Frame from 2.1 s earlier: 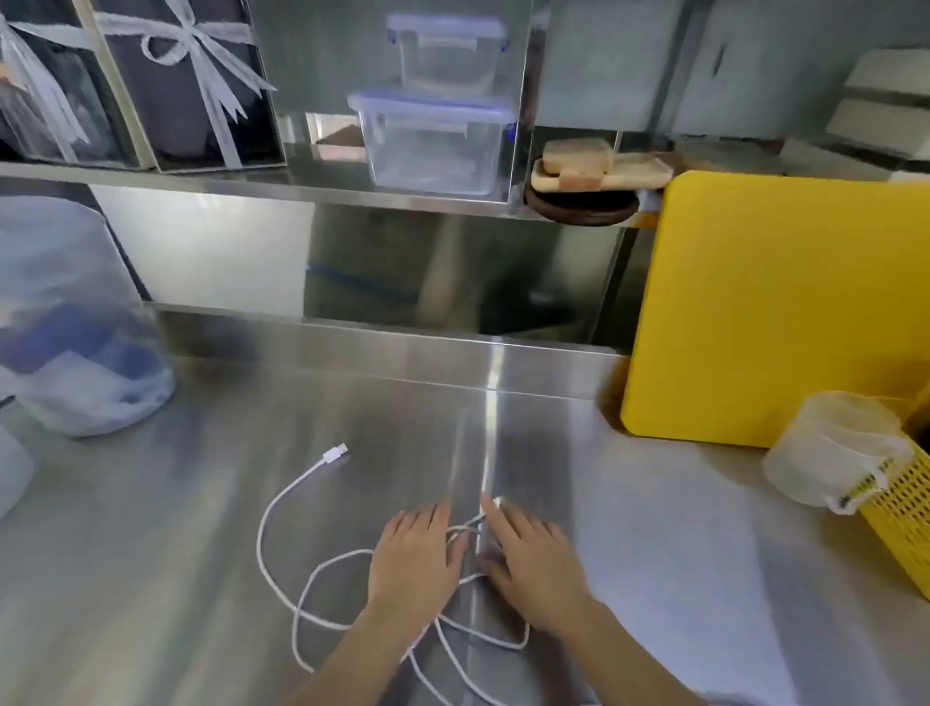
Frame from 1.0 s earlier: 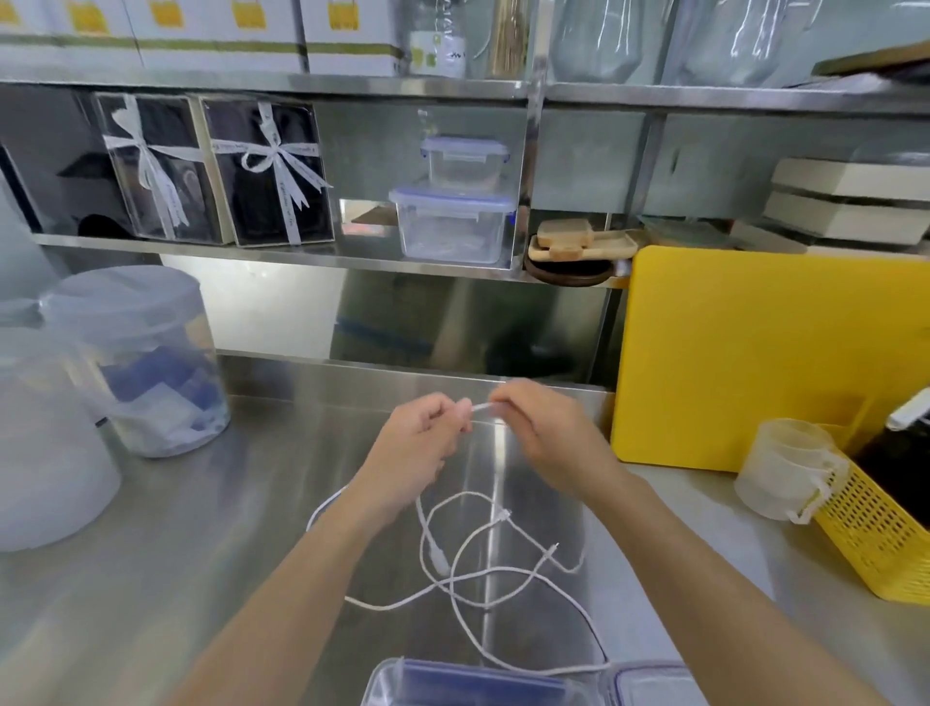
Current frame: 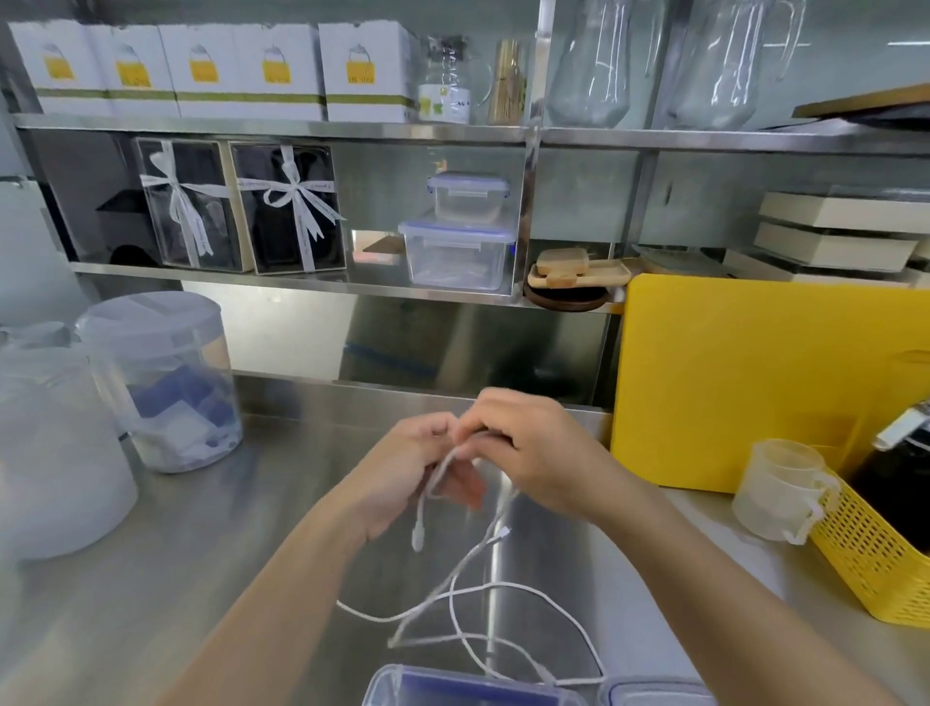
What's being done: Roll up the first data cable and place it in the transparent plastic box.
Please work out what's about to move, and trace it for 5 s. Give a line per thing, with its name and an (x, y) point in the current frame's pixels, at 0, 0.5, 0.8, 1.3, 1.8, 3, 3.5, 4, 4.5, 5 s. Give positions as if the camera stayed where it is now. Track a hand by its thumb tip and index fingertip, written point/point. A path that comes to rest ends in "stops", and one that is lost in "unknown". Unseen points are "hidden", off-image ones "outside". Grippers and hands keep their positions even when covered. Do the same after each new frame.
white data cable: (497, 509) (472, 393) (474, 303) (435, 385) (483, 434) (485, 539) (467, 500) (483, 510) (478, 507) (501, 519)
left hand: (463, 436)/(474, 458) (415, 340)/(421, 365) (366, 300)/(371, 327) (390, 326)/(406, 328) (478, 412)/(483, 454) (497, 452)/(485, 500) (462, 430)/(471, 458) (472, 446)/(488, 462) (466, 447)/(483, 461) (495, 465)/(512, 474)
right hand: (460, 436)/(454, 441) (487, 417)/(496, 404) (553, 358)/(559, 365) (541, 479)/(504, 437) (475, 420)/(525, 424) (478, 472)/(467, 438) (523, 479)/(527, 503) (490, 490)/(510, 490) (491, 496)/(503, 508) (526, 481)/(520, 515)

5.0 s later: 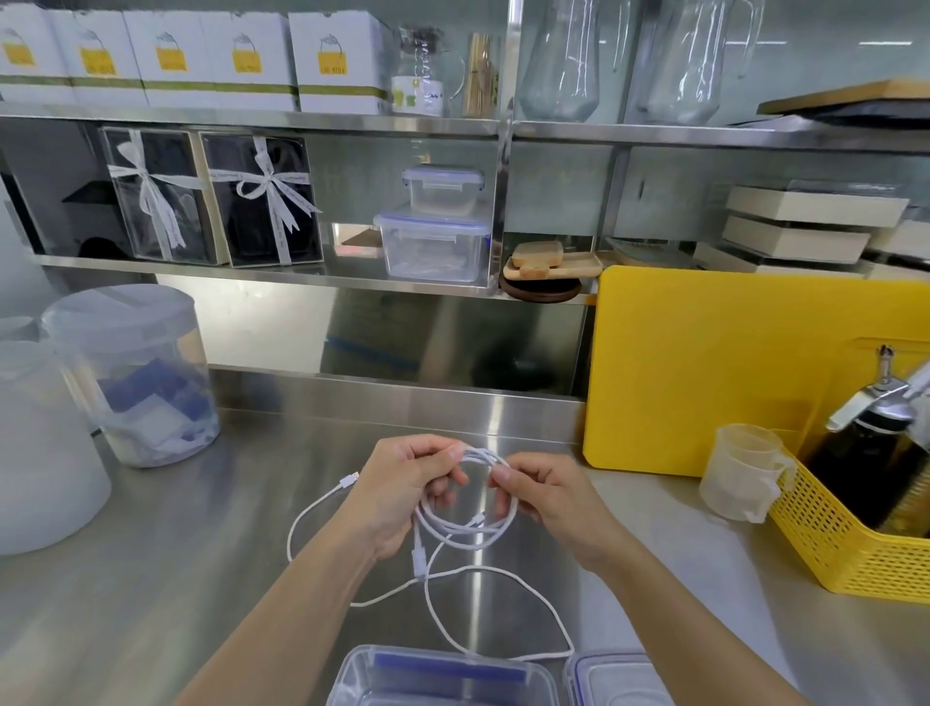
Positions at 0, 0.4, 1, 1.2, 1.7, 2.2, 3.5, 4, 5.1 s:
white data cable: (465, 499) (488, 516) (472, 537) (468, 541) (469, 540) (475, 540) (465, 550) (480, 574) (465, 579)
left hand: (461, 449)/(477, 456) (440, 486)/(438, 511) (473, 502)/(451, 490) (447, 492)/(445, 486) (461, 494)/(454, 535) (447, 479)/(476, 486) (447, 519)/(469, 539) (469, 521)/(460, 532) (467, 495)/(450, 583)
right hand: (491, 463)/(485, 496) (500, 481)/(517, 522) (478, 497)/(493, 540) (464, 500)/(479, 542) (469, 495)/(474, 528) (486, 500)/(493, 535) (488, 533)/(488, 495) (480, 578)/(466, 565) (478, 555)/(469, 551)

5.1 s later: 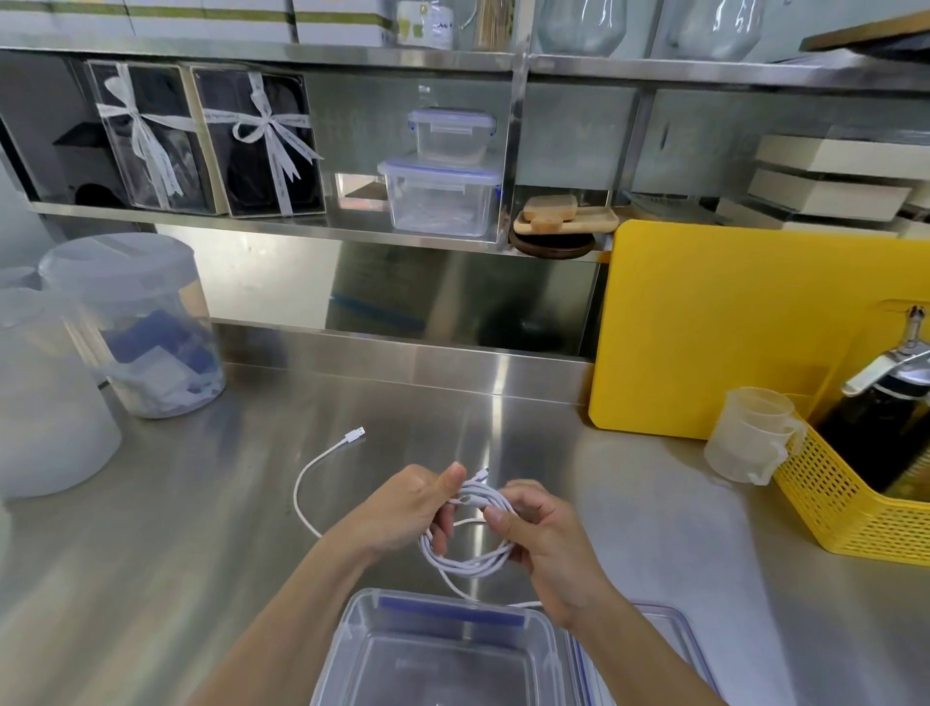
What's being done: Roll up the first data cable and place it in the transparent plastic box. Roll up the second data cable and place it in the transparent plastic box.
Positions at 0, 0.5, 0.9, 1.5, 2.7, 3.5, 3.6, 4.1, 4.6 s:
white data cable: (468, 530) (472, 529) (492, 531) (487, 536) (439, 634) outside outside (404, 668) (404, 668)
left hand: (472, 448)/(453, 533) (480, 464)/(470, 498) (492, 517)/(500, 513) (491, 492)/(487, 501) (414, 584)/(415, 586) (395, 668)/(402, 642) (390, 660)/(399, 632) (402, 634)/(403, 607) (392, 563)/(379, 548)
right hand: (482, 507)/(473, 503) (488, 503)/(476, 504) (494, 502)/(486, 500) (499, 493)/(496, 493) (448, 607)/(466, 584) (426, 682)/(424, 685) (426, 677)/(427, 688) (425, 679)/(430, 652) (412, 548)/(409, 491)

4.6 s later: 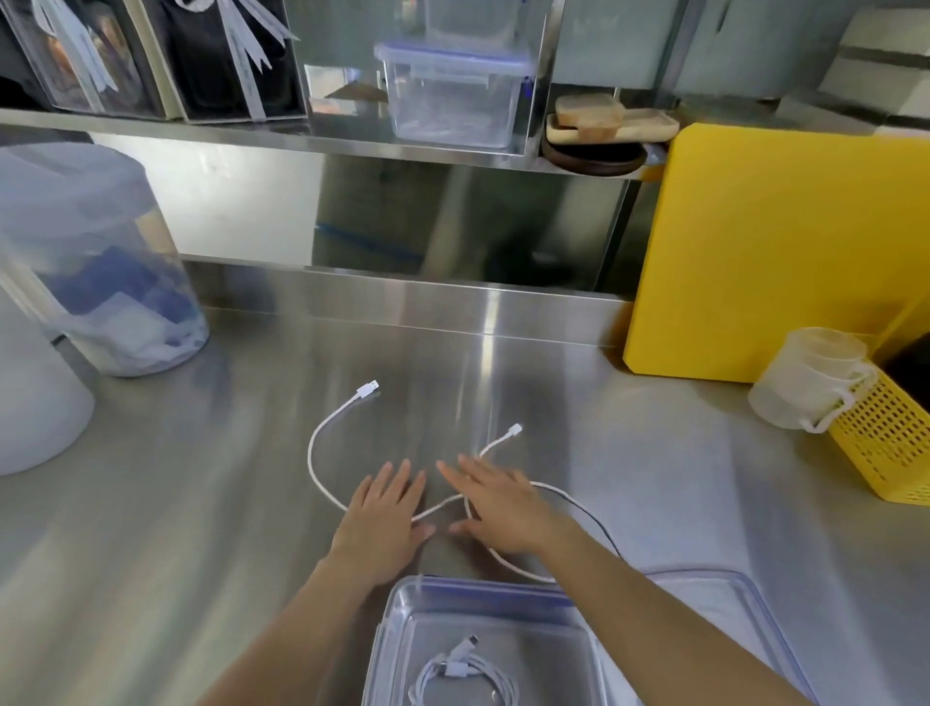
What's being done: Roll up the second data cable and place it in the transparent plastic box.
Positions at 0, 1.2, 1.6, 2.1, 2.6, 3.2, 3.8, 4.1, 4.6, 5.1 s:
white data cable: (453, 498) (575, 313) (489, 447) (524, 395) (501, 335) (461, 334) (510, 420) (498, 393) (468, 324) (432, 356)
left hand: (428, 535)/(408, 515) (424, 393)/(409, 426) (423, 337)/(442, 364) (496, 361)/(510, 406) (437, 297)/(445, 333) (392, 276)/(410, 302) (513, 379)/(525, 414) (499, 337)/(512, 397) (410, 263)/(402, 316) (399, 269)/(425, 314)
right hand: (451, 520)/(441, 456) (631, 297)/(647, 310) (533, 448)/(530, 451) (511, 357)/(552, 350) (577, 336)/(591, 340) (582, 378)/(569, 384) (490, 404)/(511, 395) (553, 349)/(572, 348) (613, 289)/(607, 300) (517, 454)/(495, 440)

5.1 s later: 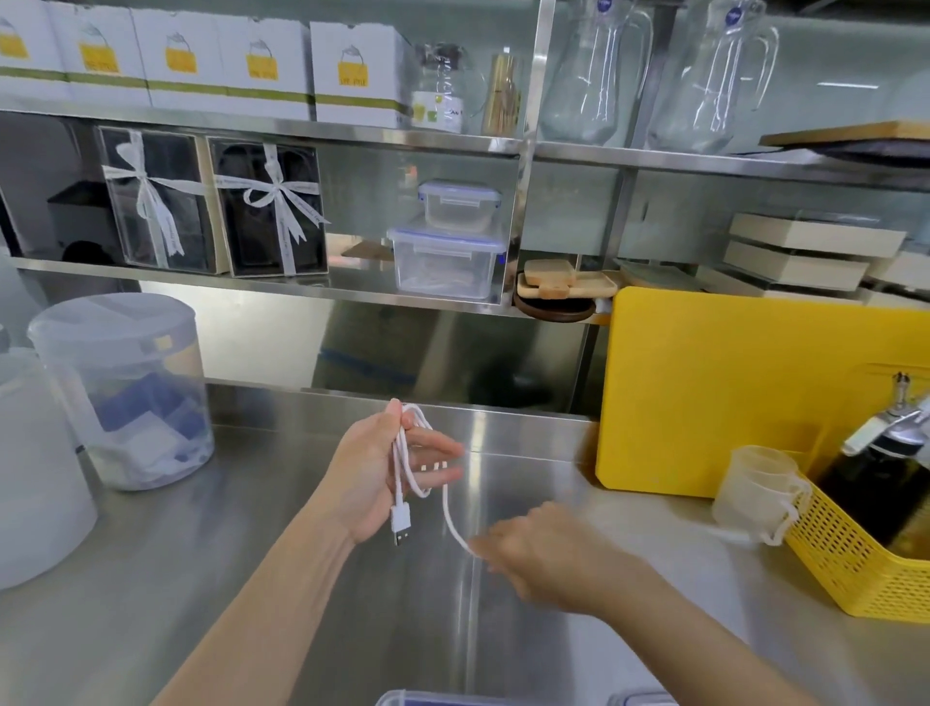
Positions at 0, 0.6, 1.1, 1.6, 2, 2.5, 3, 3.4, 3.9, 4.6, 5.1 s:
white data cable: (424, 466) (477, 539) (470, 487) (484, 483) (512, 507) (465, 492) (527, 549) (523, 573) (529, 573) (483, 546) (493, 575)
left hand: (402, 398)/(421, 432) (482, 468)/(473, 515) (444, 434)/(465, 442) (447, 452)/(467, 471) (480, 462)/(502, 480) (432, 440)/(446, 451) (493, 511)/(516, 523) (499, 549)/(499, 563) (534, 549)/(505, 563) (490, 551)/(424, 505) (474, 538)/(501, 568)
right hand: (494, 554)/(475, 542) (473, 489)/(455, 473) (507, 467)/(499, 488) (513, 463)/(504, 472) (508, 498)/(518, 453) (548, 518)/(549, 538) (527, 493)/(506, 500) (507, 519)/(497, 529) (515, 518)/(503, 540) (495, 544)/(482, 529) (514, 603)/(488, 584)

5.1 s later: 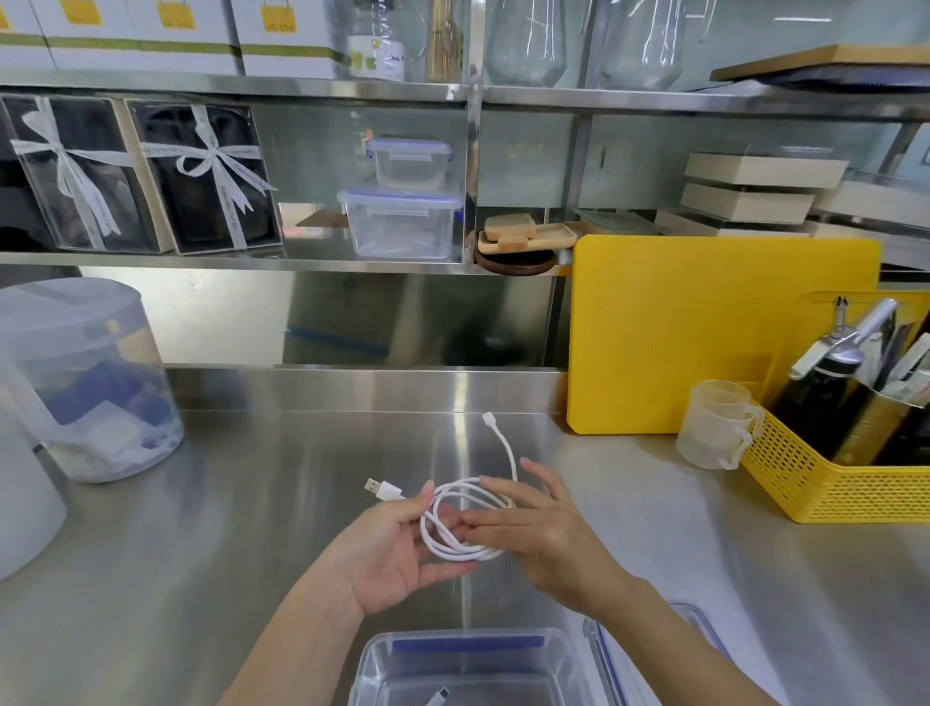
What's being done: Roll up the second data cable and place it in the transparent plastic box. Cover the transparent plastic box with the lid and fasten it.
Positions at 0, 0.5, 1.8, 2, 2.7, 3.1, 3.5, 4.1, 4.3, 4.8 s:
white data cable: (465, 518) (472, 536) (478, 560) (478, 566) (477, 577) (495, 623) outside outside outside outside
left hand: (443, 485)/(472, 511) (450, 506)/(461, 529) (460, 522)/(476, 541) (467, 535)/(477, 554) (459, 544)/(470, 524) (470, 601)/(472, 579) (484, 676)/(480, 679) (494, 690)/(477, 672) (496, 688)/(470, 673) (664, 654)/(593, 569)
right hand: (487, 542)/(460, 527) (477, 530)/(486, 484) (500, 522)/(504, 536) (490, 521)/(507, 535) (489, 548)/(502, 532) (500, 577)/(508, 571) (525, 646)/(527, 634) (540, 702)/(535, 685) (547, 664)/(537, 655) (689, 663)/(712, 598)

